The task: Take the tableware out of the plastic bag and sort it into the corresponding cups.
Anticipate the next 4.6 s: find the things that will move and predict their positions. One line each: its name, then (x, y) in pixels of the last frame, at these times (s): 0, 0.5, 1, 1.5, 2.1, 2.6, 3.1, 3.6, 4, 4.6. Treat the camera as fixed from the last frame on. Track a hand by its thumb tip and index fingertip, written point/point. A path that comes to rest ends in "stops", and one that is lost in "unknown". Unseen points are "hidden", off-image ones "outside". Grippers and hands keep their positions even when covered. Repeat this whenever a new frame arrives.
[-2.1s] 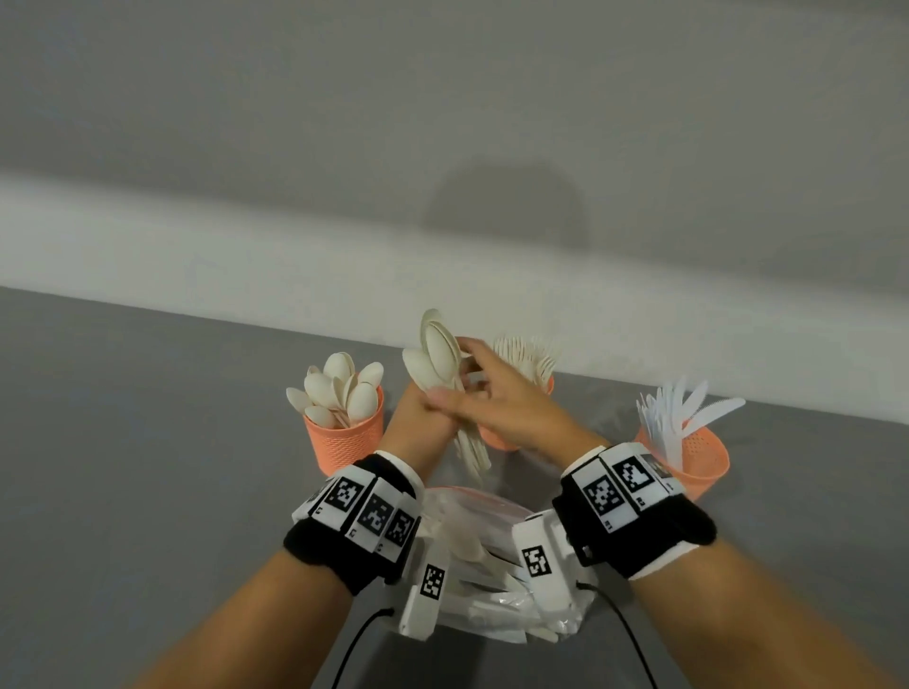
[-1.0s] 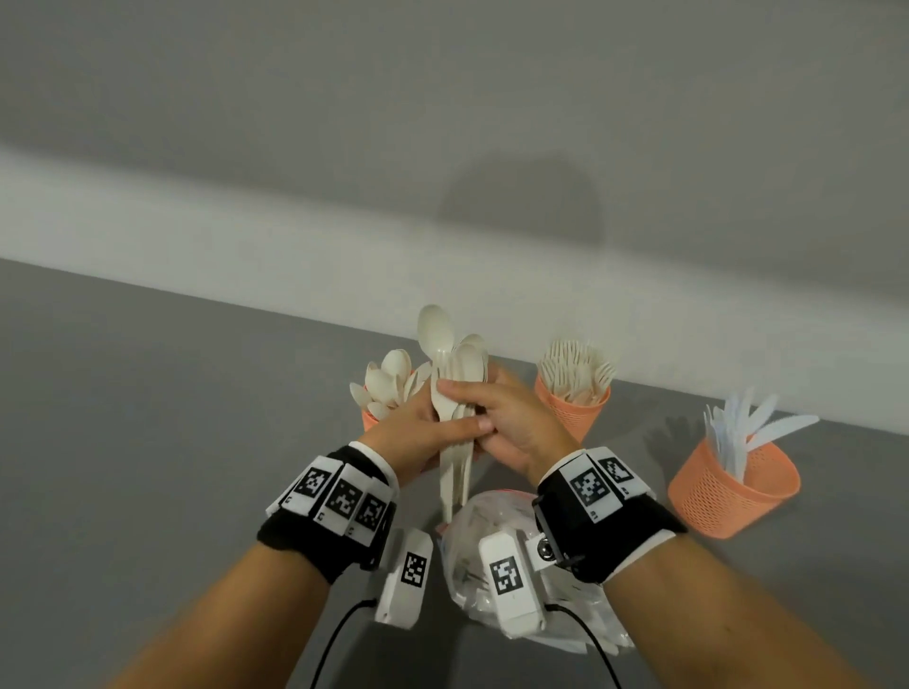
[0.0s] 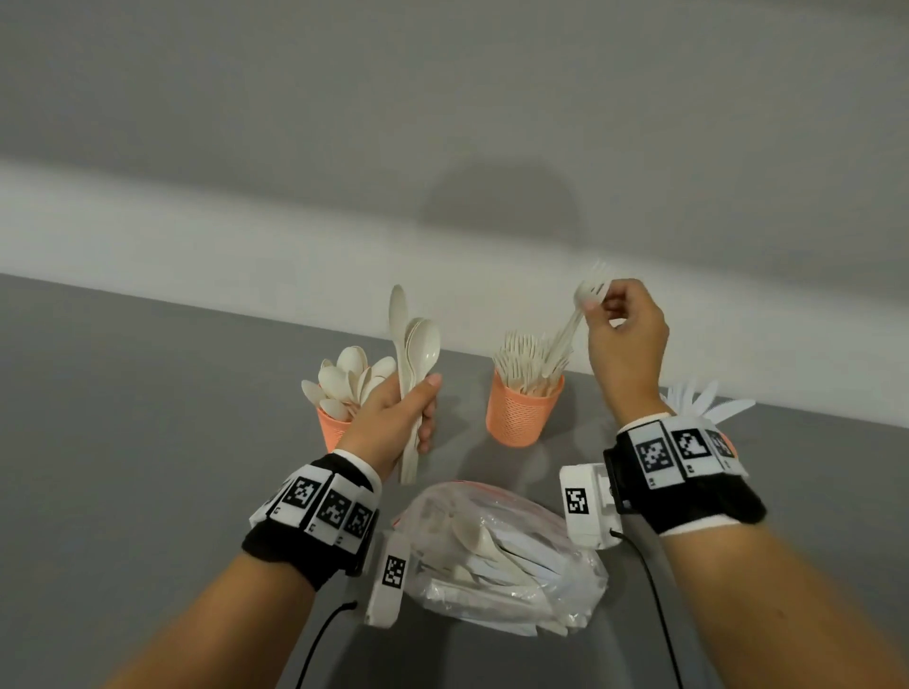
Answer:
clear plastic zip bag: (497, 557) (497, 557) (497, 557) (497, 557) (497, 557) (497, 557) (488, 559) (486, 539) (492, 528) (499, 527)
bunch of cream plastic spoons: (413, 381) (407, 379) (443, 351) (395, 317) (377, 353) (379, 389) hidden hidden hidden hidden
cream plastic fork: (568, 334) (539, 364) hidden hidden hidden hidden hidden hidden hidden hidden
bunch of mixed cutlery, mostly knives: hidden hidden hidden hidden hidden hidden hidden (487, 537) (507, 533) (526, 531)
left hand: (436, 372)/(427, 395) (441, 379)/(426, 397) (402, 403)/(382, 365) (377, 426)/(325, 350) (383, 424)/(357, 370) (386, 426)/(351, 366) (458, 498)/(448, 497) (425, 534)/(453, 484) (475, 497)/(479, 459) (460, 542)/(469, 463)
right hand: (584, 293)/(593, 295) (531, 348)/(543, 327) (417, 330)/(414, 347) (368, 309)/(370, 319) (352, 338)/(375, 306) (403, 334)/(388, 326) (493, 543)/(492, 545) (486, 567)/(495, 493) (481, 562)/(487, 494) (527, 573)/(520, 501)

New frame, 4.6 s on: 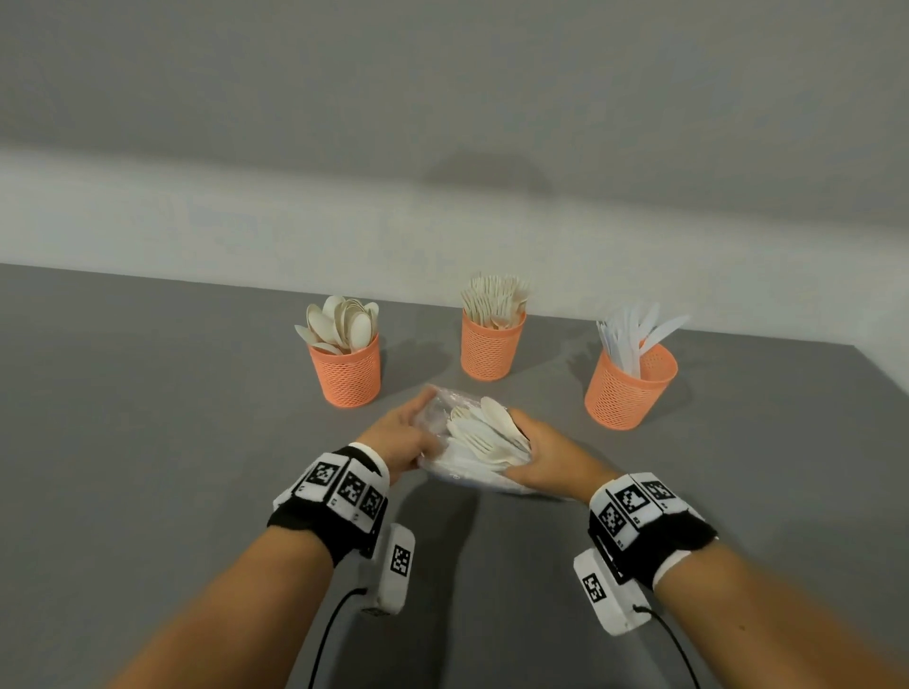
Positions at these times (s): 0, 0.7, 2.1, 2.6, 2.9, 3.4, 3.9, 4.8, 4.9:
clear plastic zip bag: (473, 443) (456, 446) (501, 465) stops
bunch of mixed cutlery, mostly knives: (493, 438) (509, 461) (511, 339) (507, 347) (495, 344) (514, 348) (523, 344) (529, 348) (533, 345)
small bunch of white plastic knives: hidden hidden hidden (518, 352) (542, 360) (703, 290) (629, 348) hidden hidden
bunch of white plastic knives: hidden hidden hidden hidden hidden hidden (521, 341) (542, 345) (553, 344)
left hand: (436, 451)/(441, 389) (440, 424)/(468, 399) (520, 364)/(520, 333) (527, 361)/(544, 361) (530, 360)/(547, 359) (517, 317)/(548, 343) (540, 339)/(547, 347) (537, 345)/(565, 358) (549, 341)/(568, 350)
right hand: (495, 470)/(487, 415) (483, 453)/(484, 424) (477, 327)/(484, 315) (513, 335)/(502, 336) (546, 339)/(522, 335) (702, 293)/(696, 292) (638, 309)/(631, 281) (549, 323)/(534, 326) (548, 318)/(540, 324)

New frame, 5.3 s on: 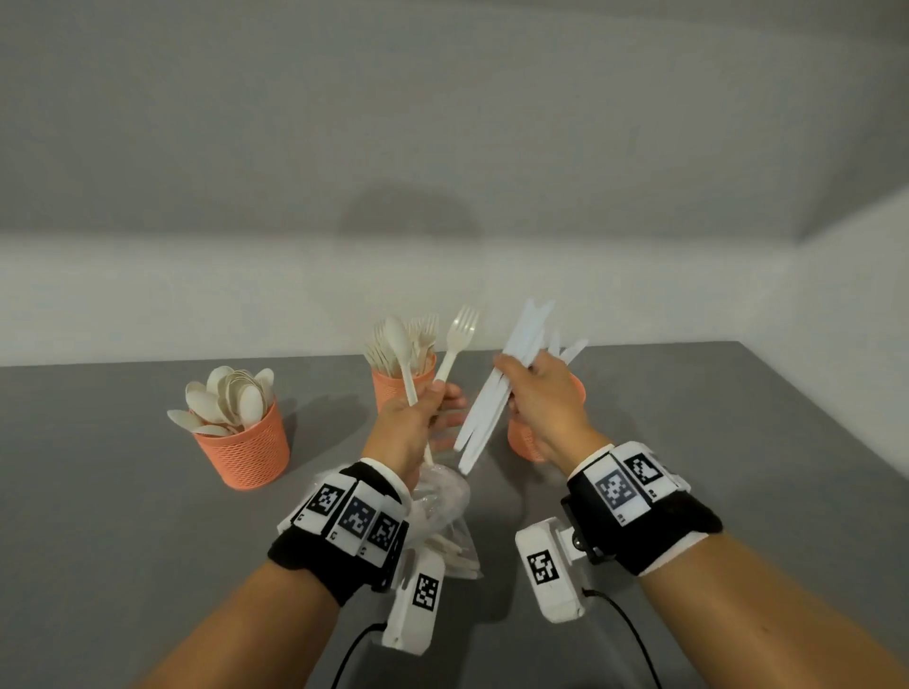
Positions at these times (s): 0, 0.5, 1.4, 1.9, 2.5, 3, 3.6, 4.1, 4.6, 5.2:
clear plastic zip bag: (440, 519) (440, 519) (440, 519) (440, 519) (440, 519) (440, 519) (379, 529) (420, 578) (434, 570) (423, 534)
bunch of mixed cutlery, mostly knives: (426, 386) (413, 376) (281, 406) (308, 381) (284, 384) (271, 386) hidden hidden hidden hidden
bunch of white plastic knives: (504, 386) (553, 380) hidden hidden hidden hidden hidden hidden hidden hidden
cream plastic fork: (446, 367) (429, 357) (430, 330) hidden hidden hidden hidden hidden hidden hidden
bunch of cream spoons and forks: hidden hidden hidden hidden hidden hidden (370, 529) (420, 568) (474, 542) (511, 496)
left hand: (440, 382)/(461, 395) (427, 378)/(448, 373) (298, 393)/(322, 394) (325, 402)/(329, 417) unknown
right hand: (499, 351)/(501, 367) (545, 391)/(559, 394) (438, 314)/(428, 312) (286, 351)/(293, 320) unknown

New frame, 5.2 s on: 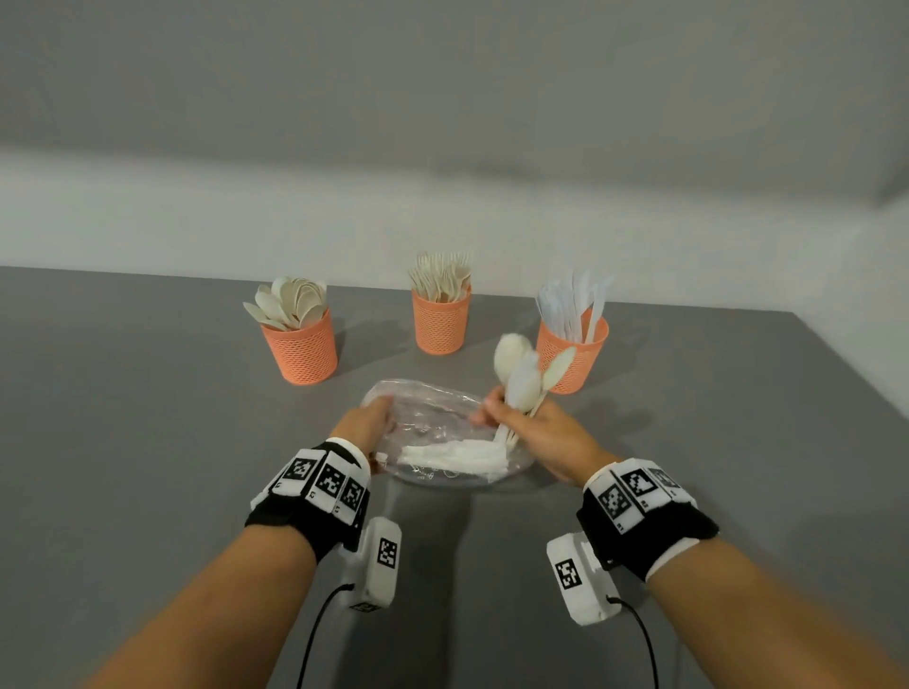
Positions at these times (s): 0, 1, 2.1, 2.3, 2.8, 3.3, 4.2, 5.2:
clear plastic zip bag: (445, 435) (441, 461) stops
bunch of cream spoons and forks: (521, 398) (451, 357) (421, 334) (429, 331) (432, 324) (424, 322) (378, 311) (375, 309)
white plastic knife: (517, 398) (446, 367) (446, 354) (531, 283) (590, 318) stops
few cream plastic forks: hidden hidden hidden hidden (430, 324) (426, 319) (452, 271) hidden
cream plastic fork: hidden hidden hidden hidden hidden hidden (360, 295) (462, 273)
left hand: (391, 395)/(400, 420) (471, 377)/(478, 390) (440, 336)/(459, 326) (444, 340)/(450, 337) (451, 333)/(457, 313) (433, 311)/(447, 295) (391, 314)/(401, 318) (387, 312)/(390, 312)
right hand: (480, 403)/(487, 410) (431, 325)/(398, 361) (437, 324)/(427, 337) (530, 254)/(529, 273) (591, 325)/(593, 306) (430, 304)/(435, 299) (462, 260)/(457, 240) (466, 274)/(466, 246)

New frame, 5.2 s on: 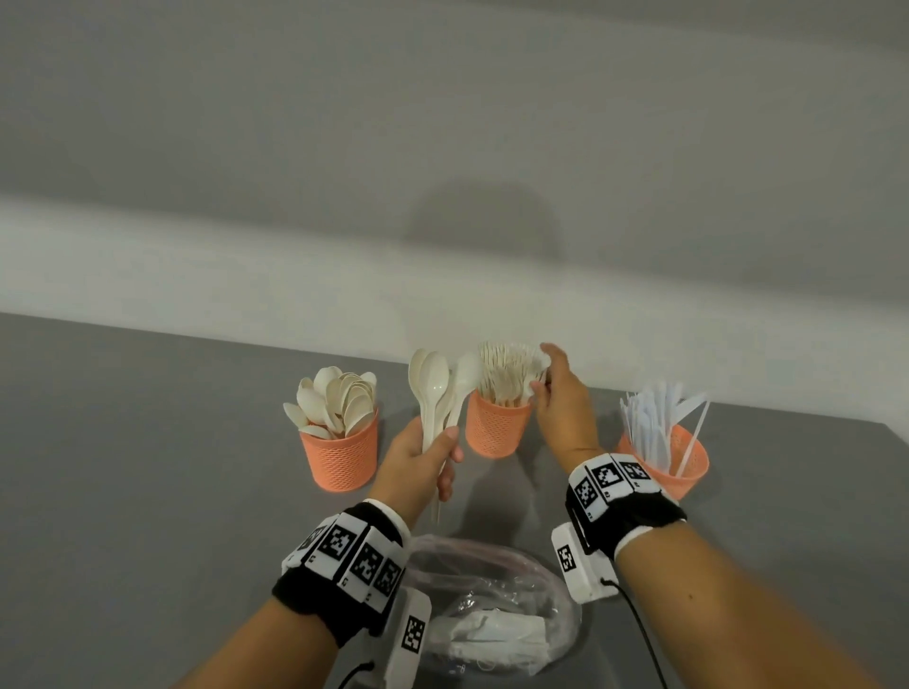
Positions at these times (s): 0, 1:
bunch of cream spoons and forks: (438, 423) (439, 380)
left hand: (451, 427)/(456, 429) (377, 474)/(367, 474)
right hand: (539, 380)/(539, 345) (435, 353)/(432, 351)

